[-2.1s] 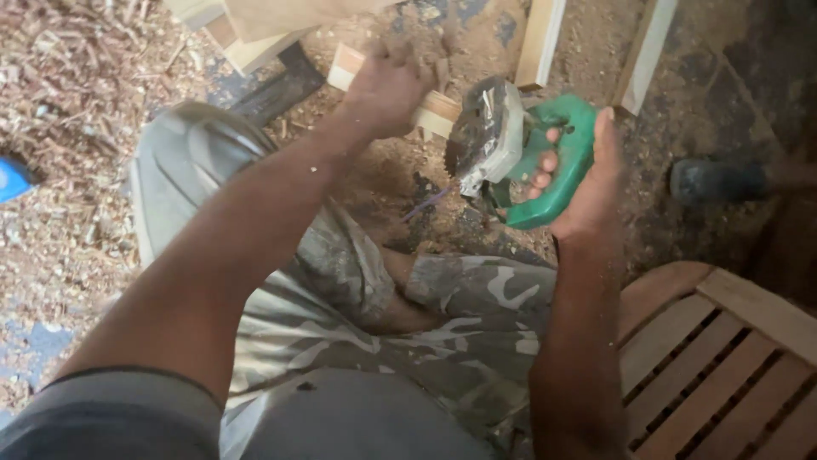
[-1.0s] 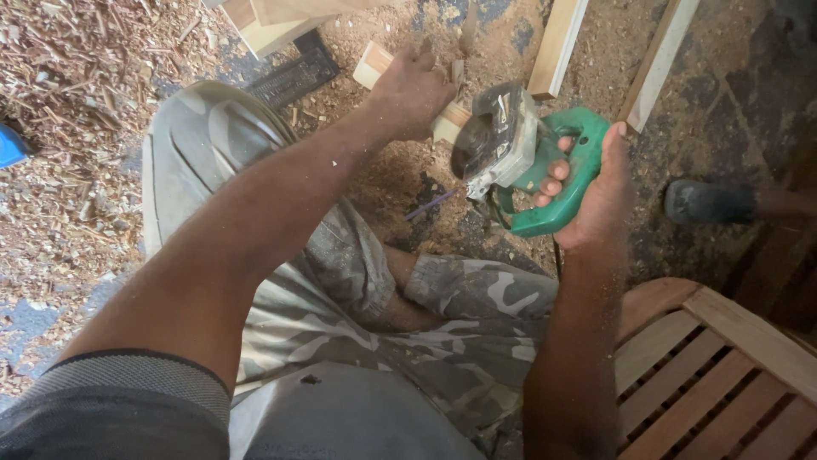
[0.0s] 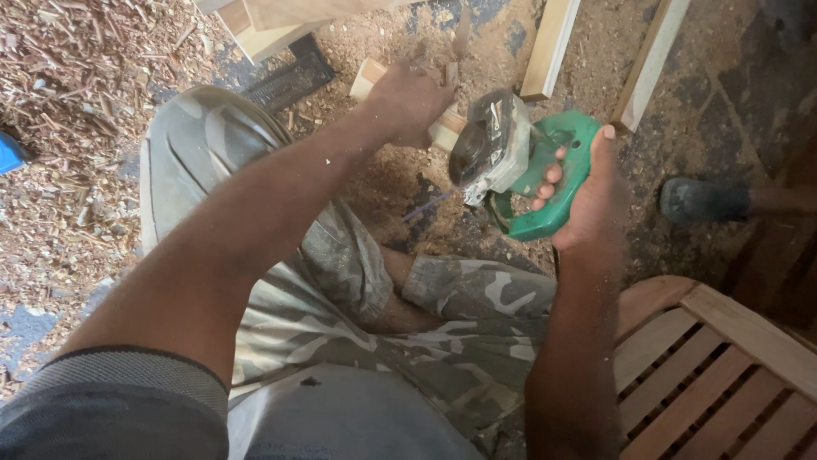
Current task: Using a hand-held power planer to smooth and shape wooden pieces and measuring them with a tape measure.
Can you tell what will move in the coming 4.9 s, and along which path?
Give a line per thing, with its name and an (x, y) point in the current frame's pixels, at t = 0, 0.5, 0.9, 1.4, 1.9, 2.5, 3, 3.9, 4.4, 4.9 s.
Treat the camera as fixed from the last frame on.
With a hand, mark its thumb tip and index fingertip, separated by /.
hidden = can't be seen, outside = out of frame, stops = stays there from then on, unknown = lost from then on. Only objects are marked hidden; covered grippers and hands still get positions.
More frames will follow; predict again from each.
green hand-held power saw: (518, 166) (506, 174) (501, 172) (508, 171) (508, 169) (572, 183) (556, 207) (580, 216) (558, 222) (496, 180)
short two-tone wood block: (408, 107) (402, 109) (399, 111) (402, 114) (404, 115) (398, 82) (423, 83) (453, 111) stops
short pale wood block: hidden hidden (440, 161) (440, 161) (440, 161) (440, 161) (440, 161) (488, 141) (534, 176) (514, 127)
left hand: (420, 144)/(433, 109) (420, 142)/(424, 115) (418, 150)/(425, 121) (420, 151)/(419, 127) (418, 152)/(421, 130) (420, 117)/(429, 76) (416, 112)/(407, 69) (492, 177)/(488, 135) (530, 202)/(530, 160) (520, 148)/(524, 110)
right hand: (617, 131)/(566, 154) (588, 143)/(546, 163) (592, 144)/(545, 160) (600, 143)/(548, 155) (598, 145)/(546, 159) (614, 191)/(609, 187) (614, 240)/(619, 257) (569, 228)/(564, 226) (582, 248)/(573, 250) (504, 228)/(490, 225)

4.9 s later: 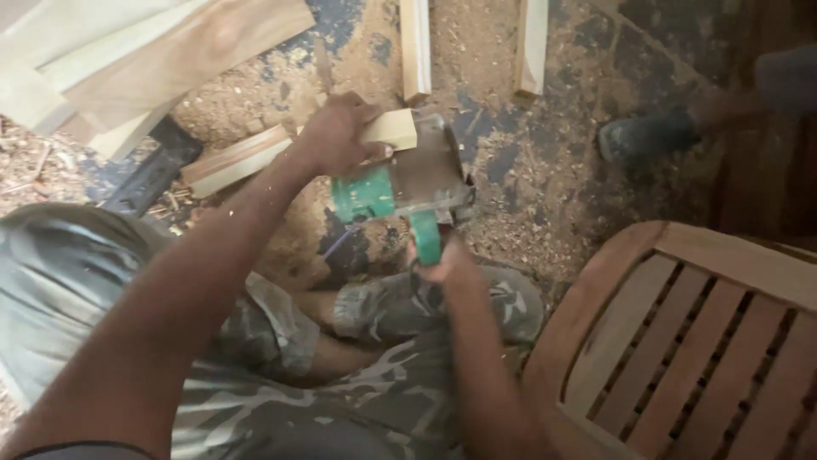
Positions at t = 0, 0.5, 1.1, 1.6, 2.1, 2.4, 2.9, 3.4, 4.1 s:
green hand-held power saw: (408, 183) (373, 202) (428, 167) (449, 161) stops
short pale wood block: (370, 133) (367, 142) (247, 101) (239, 141) (250, 134) (253, 136) (269, 131) (254, 66) outside
long pale wood strip with brown tip: (415, 49) (415, 49) (415, 49) (415, 49) (415, 49) (415, 49) (415, 49) (415, 49) (395, 15)
purple pen: (340, 241) (340, 241) (340, 241) (340, 241) (340, 241) (340, 241) (330, 237) (355, 143) (422, 49)
left hand: (387, 150)/(379, 112) (387, 164)/(378, 125) (247, 68)/(259, 80) (269, 155)/(248, 112) (193, 142)/(194, 138) (202, 122)/(196, 124) (272, 154)/(289, 102) (271, 100)/(224, 67) (214, 56)/(170, 14)
right hand: (437, 224)/(420, 228) (392, 236)/(377, 241) (437, 194)/(428, 195) (456, 197)/(472, 191) (297, 135)/(307, 128) (302, 138)/(310, 126) (347, 223)/(337, 221) (362, 161)/(365, 156) (397, 65)/(399, 64)

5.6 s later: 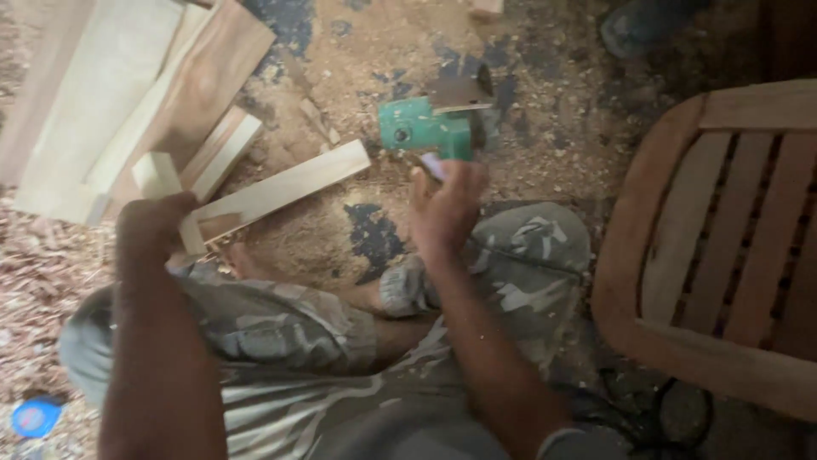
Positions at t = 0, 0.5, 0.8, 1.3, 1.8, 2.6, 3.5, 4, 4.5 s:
green hand-held power saw: (440, 124) (458, 128) (486, 130) (506, 142) stops
short pale wood block: (168, 204) (177, 203) (206, 166) (291, 178) (342, 169) (348, 143) (358, 137) (358, 137) (321, 151)
purple pen: (434, 167) (501, 149) (526, 144) (534, 137) (373, 135) (374, 114) (329, 110) (335, 82) (216, 166)
left hand: (190, 199)/(170, 212) (200, 205)/(180, 215) (228, 204)/(178, 174) (309, 199)/(285, 168) (347, 194)/(348, 151) (382, 134)/(365, 112) (369, 145)/(349, 116) (367, 142)/(349, 116) (349, 115)/(327, 97)
right hand: (420, 173)/(444, 165) (469, 159)/(493, 150) (495, 159)/(529, 149) (529, 157)/(562, 131) (378, 150)/(379, 158) (392, 127)/(408, 130) (372, 151)/(374, 102) (382, 89)/(387, 85) (288, 157)/(294, 156)

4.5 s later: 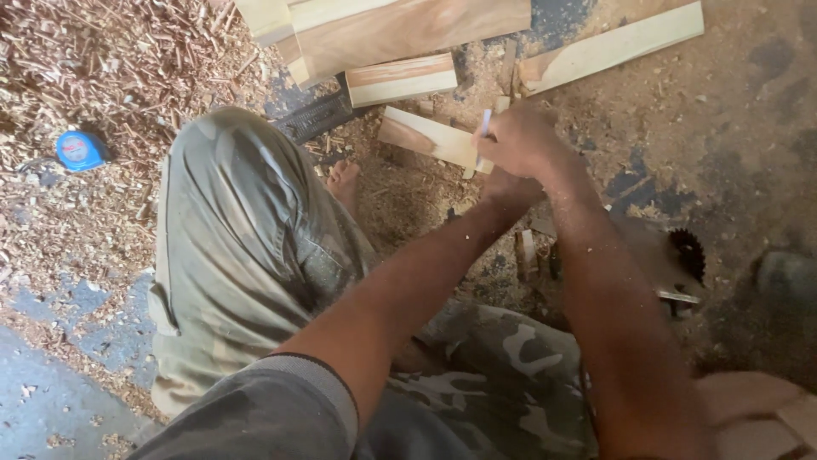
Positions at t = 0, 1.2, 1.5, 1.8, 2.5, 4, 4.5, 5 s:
short pale wood block: (500, 158) (532, 185) (534, 188) (565, 124) (420, 123) (420, 168) (406, 160) (408, 161)
long pale wood strip with brown tip: (460, 147) (460, 147) (460, 147) (454, 139) (524, 53) stops
long wood strip with orange grain: (610, 49) (660, 90) (729, 135) (723, 190) (479, 130) (455, 171) (464, 171) (464, 171)
purple pen: (484, 132) hidden hidden hidden hidden (468, 136) (445, 135) (448, 133)
left hand: (553, 155)/(550, 126) (554, 214)/(563, 159) (539, 205)/(551, 173) (546, 127)/(559, 103) (428, 147)/(447, 102) (432, 167)/(436, 148) (431, 164)/(426, 151) (429, 164)/(427, 155)
right hand: (478, 142)/(479, 144) (646, 93)/(640, 84) (701, 195)/(668, 170) (738, 258)/(686, 214) (487, 233)/(517, 186) (442, 195)/(459, 153) (436, 186)/(435, 155) (430, 190)/(438, 147)

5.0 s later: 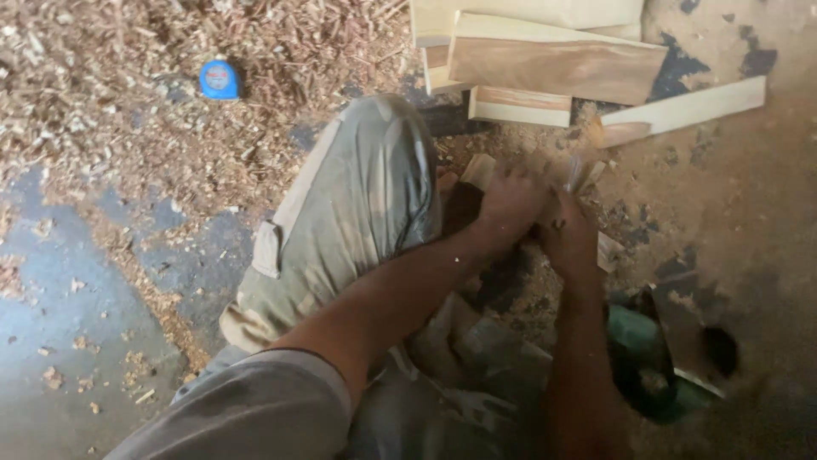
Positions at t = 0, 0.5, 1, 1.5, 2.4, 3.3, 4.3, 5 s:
short pale wood block: (513, 185) (531, 208) (542, 205) (538, 194) (554, 223) (548, 227) (609, 234) (656, 201)
long wood strip with orange grain: (536, 208) (536, 208) (536, 208) (531, 207) (504, 194) (504, 194) (504, 194) (526, 216)
purple pen: (572, 175) (577, 250) (554, 248) (611, 262) (606, 215) (623, 289) (624, 291) (496, 315)
left hand: (534, 195)/(533, 186) (520, 200)/(528, 196) (513, 203)/(538, 187) (521, 186)/(533, 181) (558, 250)/(573, 222) (524, 228)/(545, 206) (572, 237)/(593, 211) (543, 258)/(577, 231)
right hand: (531, 219)/(556, 183) (595, 259)/(594, 245) (576, 261)/(570, 254) (629, 272)/(636, 264) (572, 250)/(594, 225) (642, 286)/(613, 300) (667, 307)/(649, 313) (657, 376)/(648, 370)

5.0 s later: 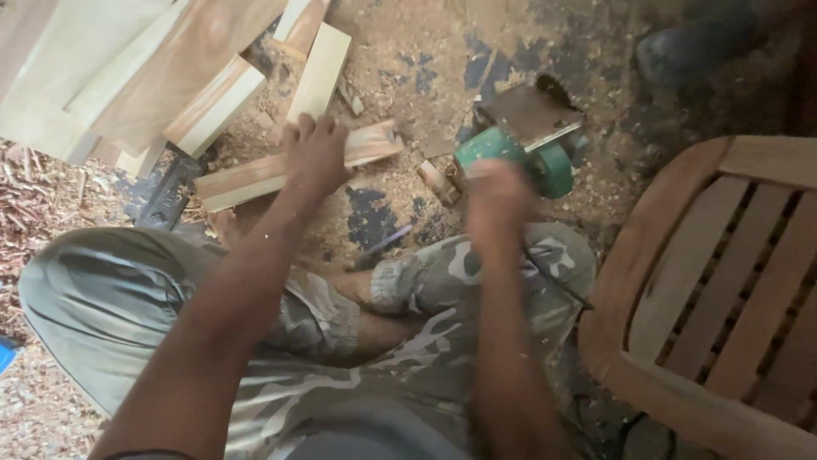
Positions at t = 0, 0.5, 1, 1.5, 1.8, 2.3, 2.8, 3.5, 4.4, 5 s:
green hand-held power saw: (523, 141) (534, 151) (499, 134) (316, 204) (316, 202) (314, 203) (314, 208) (317, 208) (327, 188) (334, 189)
long wood strip with orange grain: (299, 165) (306, 161) (256, 56) (302, 98) (321, 108) (321, 110) (320, 116) (323, 131) (282, 187) (175, 53)
left hand: (351, 176)/(344, 132) (295, 182)/(296, 123) (253, 107)/(220, 52) (282, 135)/(267, 90) (303, 141)/(293, 104) (300, 141)/(302, 106) (303, 155)/(298, 117) (306, 167)/(304, 134) (322, 213)/(324, 172) (186, 61)/outside
right hand: (479, 169)/(475, 171) (551, 173)/(541, 178) (468, 177)/(454, 186) (343, 234)/(322, 249) (348, 223)/(327, 240) (337, 228)/(324, 240) (334, 229)/(320, 244) (336, 230)/(321, 243) (345, 220)/(330, 228) (339, 234)/(336, 239)

